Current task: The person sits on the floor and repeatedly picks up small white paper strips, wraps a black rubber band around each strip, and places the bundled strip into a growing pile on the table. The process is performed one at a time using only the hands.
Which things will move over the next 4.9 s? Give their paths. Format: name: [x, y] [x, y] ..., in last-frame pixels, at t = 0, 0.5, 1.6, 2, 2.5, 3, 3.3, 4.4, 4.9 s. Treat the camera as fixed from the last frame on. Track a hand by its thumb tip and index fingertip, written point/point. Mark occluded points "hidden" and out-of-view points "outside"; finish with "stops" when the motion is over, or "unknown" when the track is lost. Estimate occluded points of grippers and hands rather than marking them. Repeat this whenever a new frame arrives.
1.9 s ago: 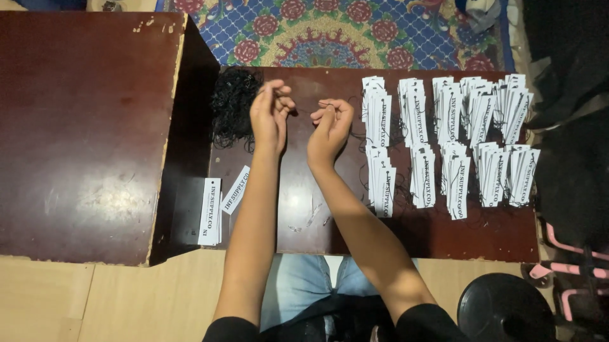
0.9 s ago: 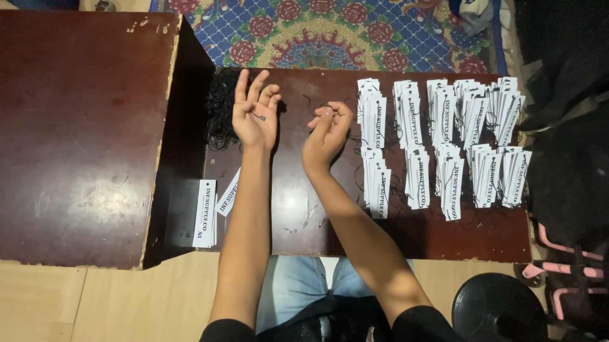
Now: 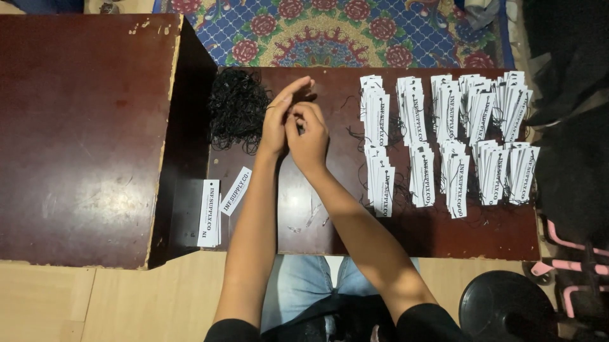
white printed paper tag: [209, 209] [209, 209] [209, 209] [209, 209] [209, 209] [209, 209] [208, 201] [322, 118] [315, 134]
thin black elastic loop: [285, 110] [301, 104] [308, 104] [302, 113] [312, 100] [314, 102] [314, 105] [320, 106] [323, 110]
left hand: [290, 93]/[309, 78] [287, 89]/[306, 96] [290, 91]/[297, 90] [248, 88]/[257, 88] [302, 108]/[314, 99] [312, 104]/[313, 104] [311, 105]/[314, 106] [321, 106]/[326, 105] [322, 110]/[330, 107]
right hand: [292, 115]/[290, 113] [311, 106]/[310, 104] [316, 107]/[313, 108] [331, 112]/[332, 111] [296, 114]/[297, 110] [205, 209]/[210, 182] [209, 199]/[202, 176] [328, 109]/[332, 94] [334, 118]/[333, 107]

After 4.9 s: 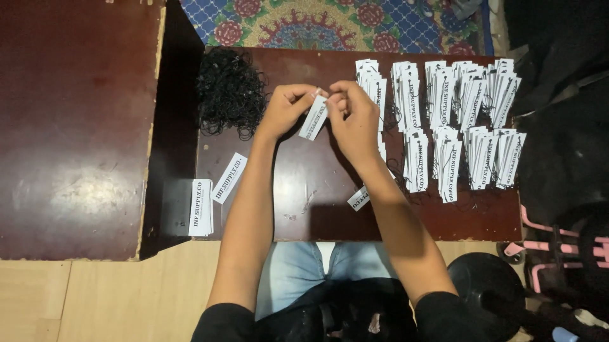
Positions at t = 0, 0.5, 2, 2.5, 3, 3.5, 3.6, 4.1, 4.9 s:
white printed paper tag: [315, 116] [319, 104] [320, 104] [321, 103] [321, 103] [320, 104] [320, 104] [316, 103] [322, 97]
white printed paper tag: [361, 198] [361, 198] [378, 181] [376, 175] [377, 173] [377, 159] [380, 177] stops
right hand: [332, 100]/[332, 89] [382, 159]/[398, 160] [387, 155]/[395, 147] [365, 168]/[383, 161] [370, 164]/[382, 158] [365, 161]/[382, 154] [363, 158]/[383, 149] [329, 93]/[344, 76] [328, 89]/[323, 81]

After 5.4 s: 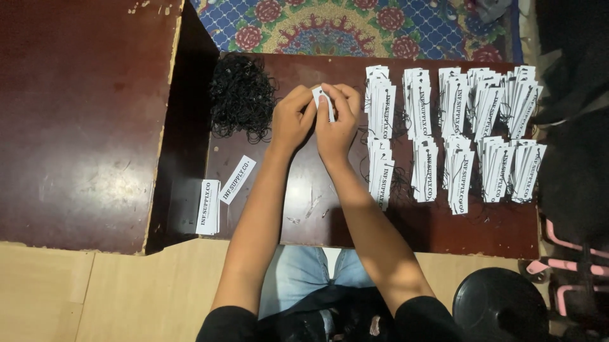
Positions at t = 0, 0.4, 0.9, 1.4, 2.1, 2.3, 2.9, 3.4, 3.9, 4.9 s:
white printed paper tag: [324, 104] [320, 104] [308, 101] [301, 94] [309, 100] [316, 102] [486, 58] hidden hidden hidden
thin black elastic loop: [317, 94] [320, 91] [314, 86] [308, 87] [299, 80] [303, 79] hidden hidden hidden hidden
left hand: [318, 96]/[326, 93] [319, 95]/[329, 90] [300, 80]/[307, 78] [288, 75]/[290, 62] [303, 81]/[300, 65] [300, 80]/[305, 66] [290, 76]/[312, 71] [308, 85]/[321, 82] [333, 102]/[337, 103] [334, 106]/[335, 107]
right hand: [324, 97]/[322, 86] [326, 95]/[324, 94] [331, 101]/[324, 111] [321, 106]/[321, 108] [305, 113]/[312, 102] [310, 114]/[319, 104] [459, 87]/[485, 73] [482, 113]/[496, 108] [309, 119]/[305, 113] [238, 125]/[236, 124]

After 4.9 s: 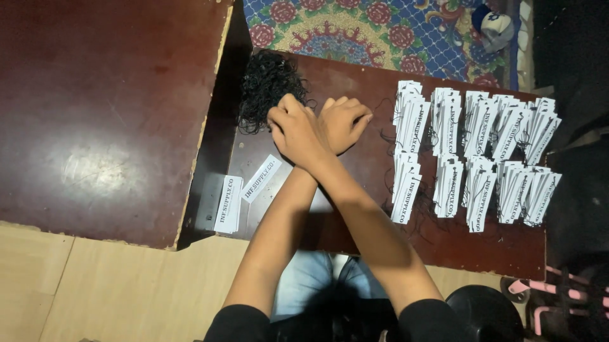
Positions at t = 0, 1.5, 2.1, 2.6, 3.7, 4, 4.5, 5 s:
white printed paper tag: [227, 203] [227, 203] [227, 203] [227, 203] [227, 203] [227, 203] [231, 206] [369, 120]
thin black elastic loop: [277, 105] [326, 111] [328, 115] [331, 113] [352, 98] [355, 91] stops
left hand: [369, 116]/[369, 118] [309, 74]/[327, 80] [326, 83]/[332, 91] [332, 82]/[337, 78] [333, 87]/[337, 110] [340, 90]/[342, 103] [356, 91]/[347, 107] [347, 89]/[348, 97]
right hand: [273, 124]/[272, 124] [340, 122]/[340, 125] [329, 124]/[331, 129] [332, 125]/[332, 129] [344, 124]/[339, 112] [264, 172]/[260, 165] [245, 187]/[238, 178] [377, 112]/[395, 94]

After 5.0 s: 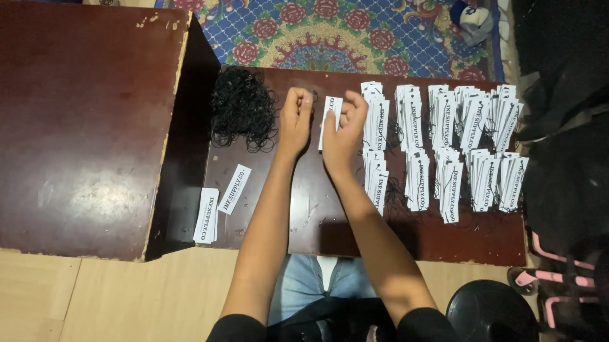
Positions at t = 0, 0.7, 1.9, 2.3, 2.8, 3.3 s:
white printed paper tag: [330, 123] [332, 121] [331, 118] [328, 120] [331, 121] [312, 110]
thin black elastic loop: [313, 95] [319, 100] [318, 100] [319, 97] [322, 105] [311, 114]
left hand: [306, 96]/[309, 103] [316, 101]/[322, 100] [316, 100]/[320, 99] [317, 102]/[323, 100] [322, 106]/[327, 107] [296, 96]/[300, 94]
right hand: [337, 115]/[351, 96] [337, 116]/[350, 95] [330, 125]/[332, 106] [324, 122]/[328, 104] [326, 120]/[330, 108] [332, 133]/[326, 134]

